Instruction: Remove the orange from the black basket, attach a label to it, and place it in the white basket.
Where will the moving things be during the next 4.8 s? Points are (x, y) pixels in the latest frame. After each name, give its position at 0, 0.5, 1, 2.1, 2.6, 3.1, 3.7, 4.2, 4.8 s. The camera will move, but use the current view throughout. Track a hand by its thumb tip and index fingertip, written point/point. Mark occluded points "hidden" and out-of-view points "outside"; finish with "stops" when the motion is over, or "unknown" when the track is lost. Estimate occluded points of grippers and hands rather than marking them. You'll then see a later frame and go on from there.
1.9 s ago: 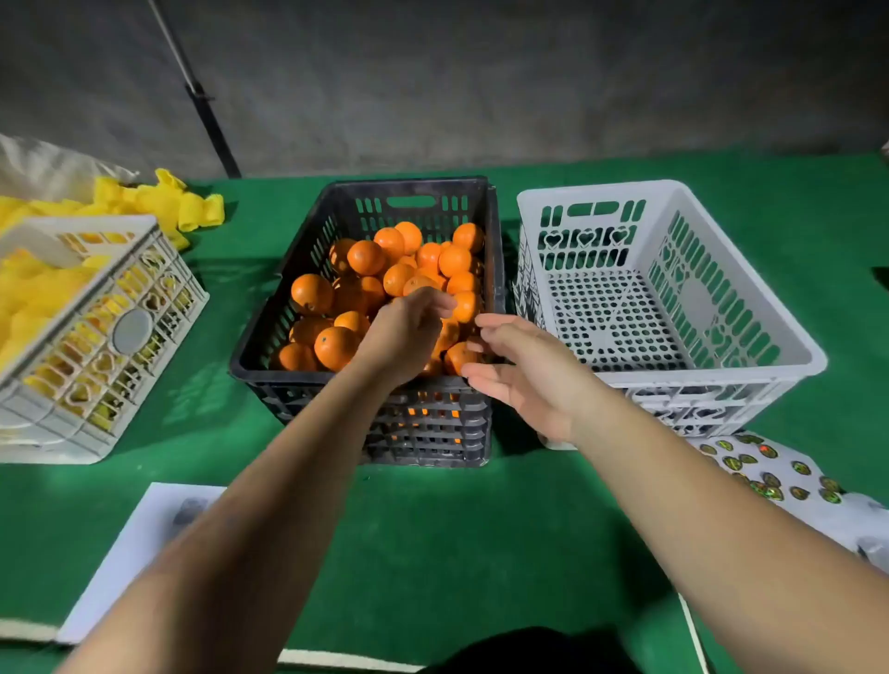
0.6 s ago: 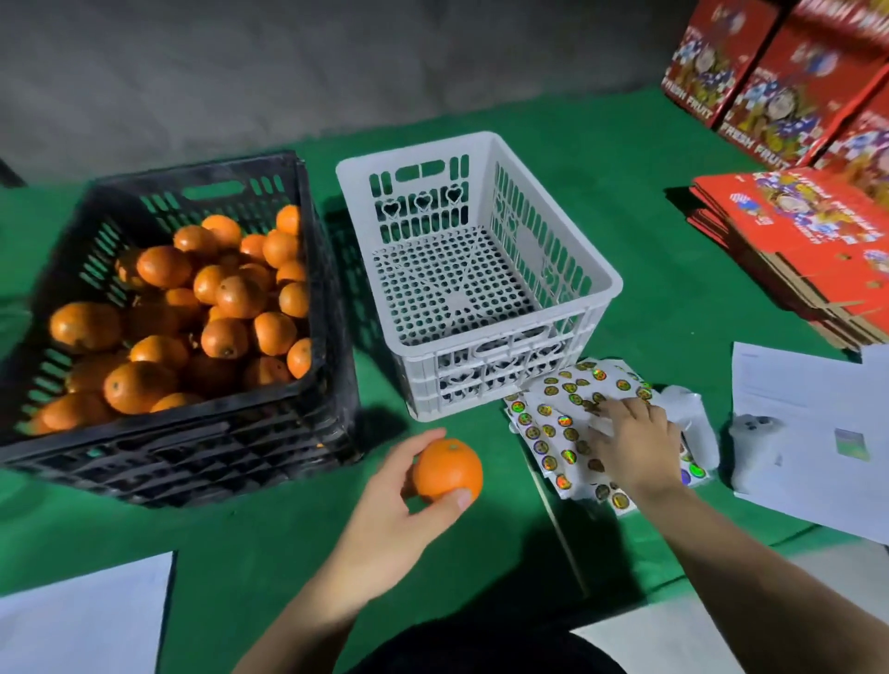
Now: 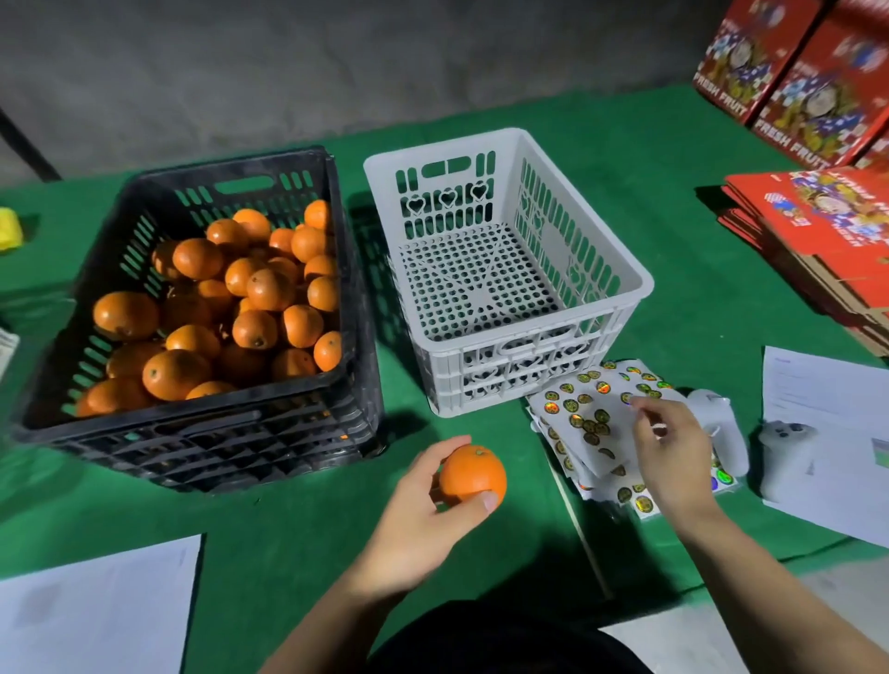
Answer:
orange: (472, 477) (471, 465) (455, 450) (443, 418) (458, 303) (474, 359) stops
orange: (254, 329) (254, 329) (254, 329) (254, 329) (255, 310) (255, 290) (467, 447) (476, 451) (467, 447)
white sheet of shiny stickers: (600, 424) (600, 424) (600, 424) (600, 424) (600, 424) (600, 424) (616, 412) (610, 406) (566, 377)
shiny oval sticker: (632, 402) (546, 424) (472, 441) (438, 415) hidden hidden hidden hidden hidden
left hand: (493, 501)/(474, 444) (491, 491)/(469, 428) (487, 472)/(455, 404) (435, 408)/(433, 381) (280, 332)/(278, 304) (281, 298)/(244, 260) (494, 480)/(472, 408) (499, 477)/(478, 412) (495, 473)/(470, 407)
right hand: (641, 413)/(631, 404) (534, 430)/(559, 447) (478, 446)/(475, 413) (432, 408)/(431, 391) (439, 275)/(465, 298) (464, 316)/(465, 316) (564, 433)/(564, 407) (558, 426)/(548, 422) (472, 440)/(477, 441)

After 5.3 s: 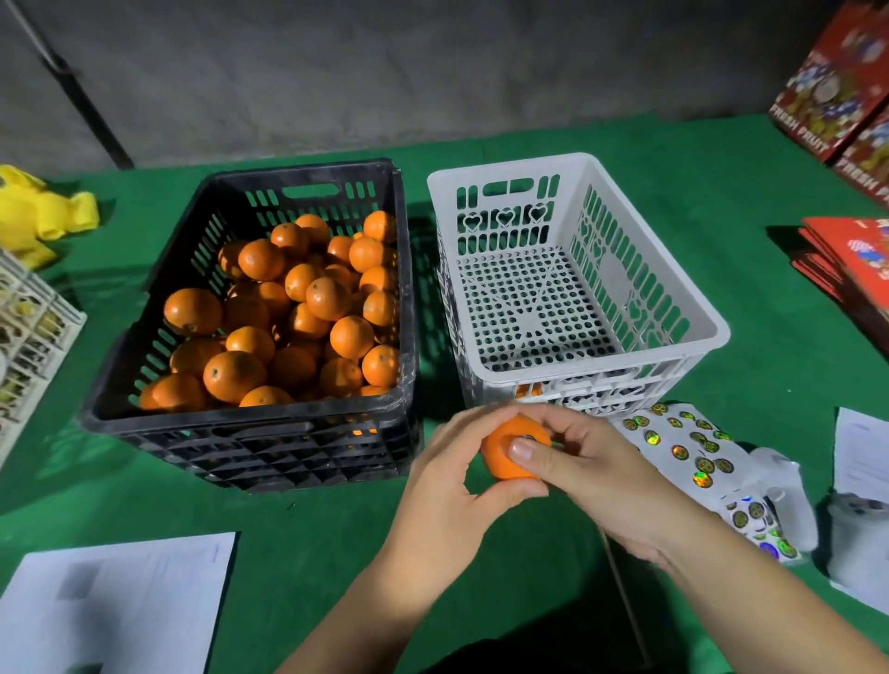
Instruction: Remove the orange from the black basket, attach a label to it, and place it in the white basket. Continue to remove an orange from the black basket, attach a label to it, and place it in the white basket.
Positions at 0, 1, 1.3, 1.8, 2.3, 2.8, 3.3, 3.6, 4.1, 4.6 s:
orange: (515, 447) (480, 321) stops
orange: (328, 297) (326, 290) (349, 306) (517, 508) (515, 507) (509, 506) (514, 501) (511, 486) (526, 319) (467, 276)
orange: (351, 338) (351, 338) (351, 338) (351, 338) (351, 338) (351, 338) (351, 338) (351, 338) (351, 338) (403, 376)
white sheet of shiny stickers: (683, 456) (683, 456) (683, 456) (681, 470) (673, 467) stops
shiny oval sticker: (521, 443) hidden hidden (478, 316) stops
shiny oval sticker: hidden hidden hidden hidden hidden (625, 452) (525, 504) (517, 482) (535, 305) (527, 291)
left hand: (541, 482)/(523, 404) (346, 342)/(364, 302) (383, 325)/(334, 273) (548, 547)/(522, 467) (549, 541)/(519, 465) (545, 538)/(512, 463) (551, 535)/(522, 456) (539, 514)/(517, 441) (438, 375)/(421, 328) (343, 347)/(361, 299)
right hand: (514, 450)/(495, 417) (518, 318)/(524, 298) (569, 329)/(564, 311) (607, 483)/(617, 456) (628, 467)/(620, 458) (628, 451)/(625, 450) (520, 505)/(531, 500) (508, 491)/(505, 431) (515, 309)/(515, 293) (524, 320)/(535, 299)

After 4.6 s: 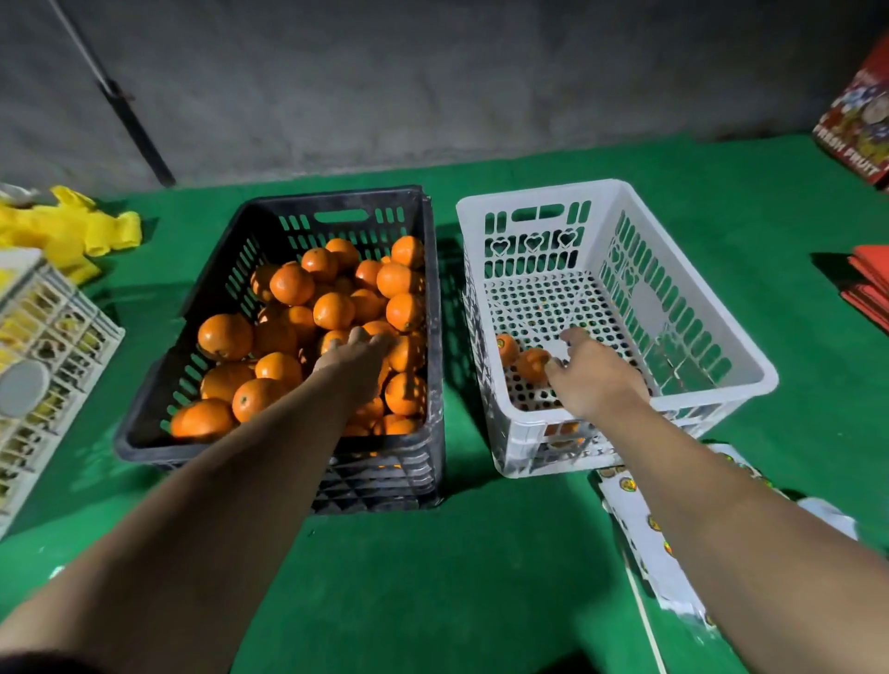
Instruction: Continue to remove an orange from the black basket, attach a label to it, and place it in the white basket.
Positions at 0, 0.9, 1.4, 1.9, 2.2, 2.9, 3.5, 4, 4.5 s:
orange: (420, 414) (550, 517) (541, 522) (532, 534) (496, 521) (482, 521) (478, 520) (492, 530) (466, 530)
white sheet of shiny stickers: (667, 535) (708, 519) (705, 515) (723, 543) stops
shiny oval sticker: (561, 334) (547, 307) (547, 307) (547, 307) hidden hidden hidden hidden hidden
shiny oval sticker: hidden hidden hidden hidden (533, 495) (518, 491) (533, 583) stops
shiny oval sticker: hidden hidden hidden (621, 489) (543, 493) (537, 479) (541, 483) (514, 494) (472, 500)
shiny oval sticker: hidden hidden hidden hidden hidden (557, 465) (547, 475) (538, 485) (621, 418)
left hand: (367, 376)/(386, 327) (566, 564)/(537, 476) (560, 560)/(531, 479) (554, 565)/(524, 487) (524, 541)/(503, 476) (533, 532)/(492, 455) (507, 509)/(488, 454) (520, 505)/(499, 449) (478, 499)/(474, 462)
right hand: (553, 355)/(564, 332) (669, 563)/(658, 511) (673, 559)/(663, 521) (622, 507)/(628, 503) (556, 486)/(564, 493) (527, 499)/(554, 469) (550, 478)/(560, 464) (527, 486)/(538, 444) (598, 433)/(604, 402)

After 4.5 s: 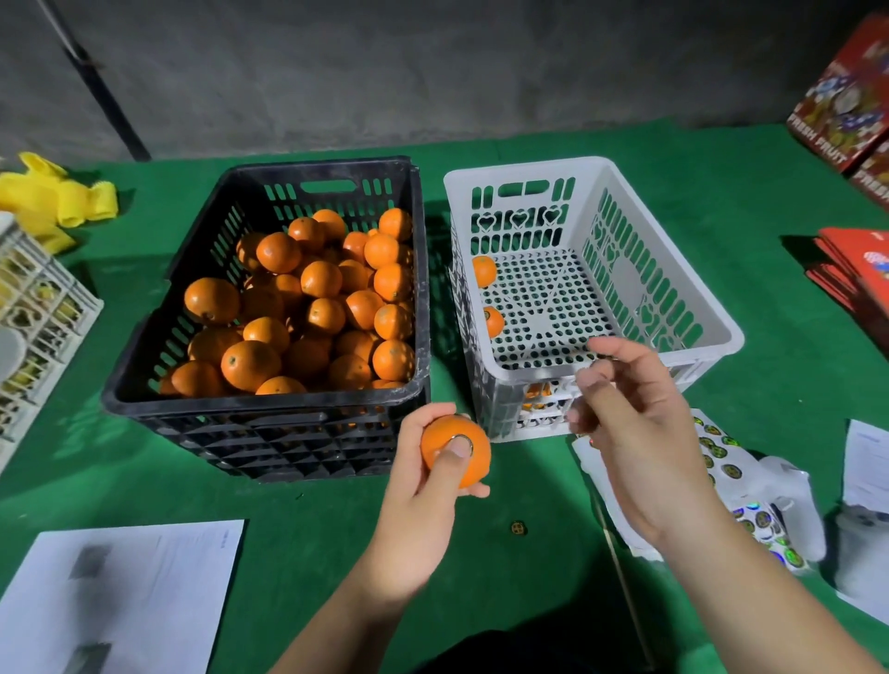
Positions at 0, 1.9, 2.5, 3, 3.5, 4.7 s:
orange: (456, 450) (555, 276) stops
orange: hidden (386, 336) (451, 407) (498, 350) (504, 292) (504, 292)
orange: hidden hidden (298, 369) (298, 369) (311, 350) (467, 424)
shiny oval sticker: (600, 364) hidden (452, 410) hidden hidden hidden
left hand: (465, 441)/(461, 410) (403, 349)/(376, 292) (472, 436)/(456, 366) (422, 365)/(409, 321) (323, 344)/(306, 330) (499, 466)/(462, 390)
right hand: (578, 380)/(585, 350) (481, 366)/(472, 359) (450, 416)/(471, 389) (474, 347)/(486, 309) (517, 428)/(518, 399) (482, 421)/(488, 418)

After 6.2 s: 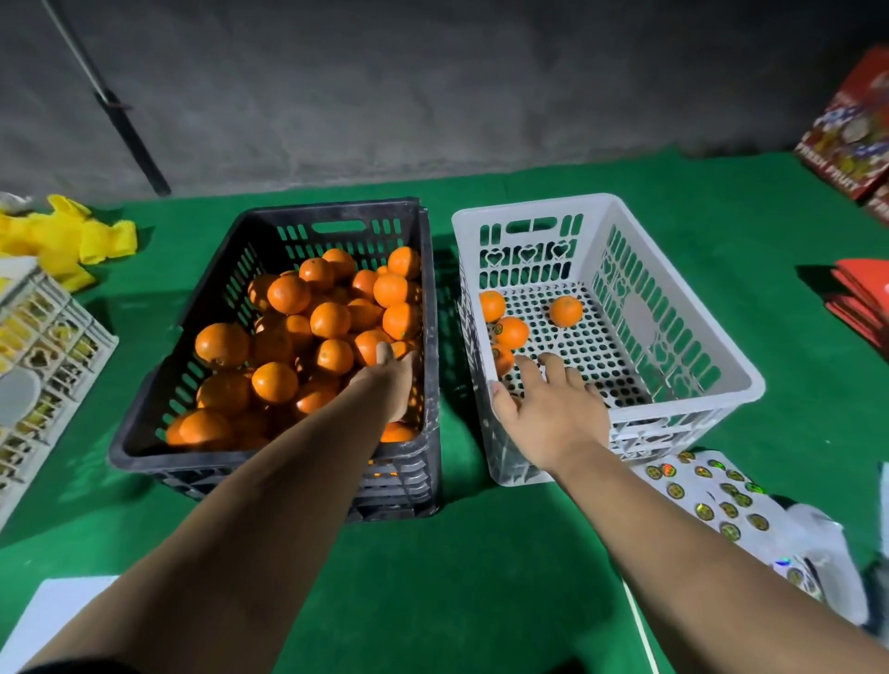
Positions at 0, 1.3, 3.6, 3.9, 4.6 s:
orange: hidden (534, 486) (519, 389) stops
orange: hidden (362, 433) hidden (386, 367) (539, 515)
white sheet of shiny stickers: (715, 507) (715, 507) (687, 518) stops
left hand: (419, 386)/(415, 364) (555, 547)/(525, 471) unknown
right hand: (500, 381)/(521, 361) (656, 504)/(659, 512) (664, 579)/(660, 540) (664, 576)/(652, 535) (676, 595)/(646, 526)

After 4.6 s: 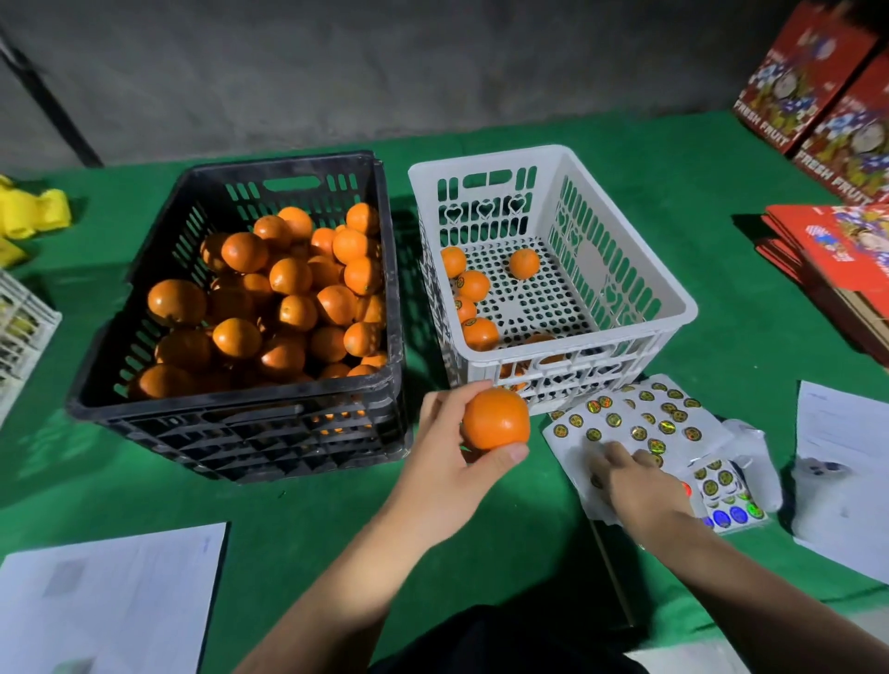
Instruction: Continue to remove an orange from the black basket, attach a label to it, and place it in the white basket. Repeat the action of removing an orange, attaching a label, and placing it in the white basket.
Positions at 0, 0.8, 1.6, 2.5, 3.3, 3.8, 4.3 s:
orange: (496, 421) (476, 433) (473, 436) (485, 442) (494, 296) (478, 333) (478, 333)
white sheet of shiny stickers: (632, 435) (641, 436) (636, 438) (604, 459) stops
shiny oval sticker: hidden hidden (561, 433) (492, 425) hidden hidden hidden
left hand: (524, 450)/(499, 387) (503, 458)/(476, 398) (500, 459)/(470, 401) (520, 471)/(491, 404) (396, 309)/(397, 295) (346, 347)/(365, 318) (353, 282)/(349, 279)
right hand: (626, 503)/(600, 450) (557, 439)/(561, 437) (564, 441)/(566, 447) (506, 437)/(497, 422) (492, 330)/(502, 265) (484, 314)/(487, 271) (499, 307)/(498, 277)

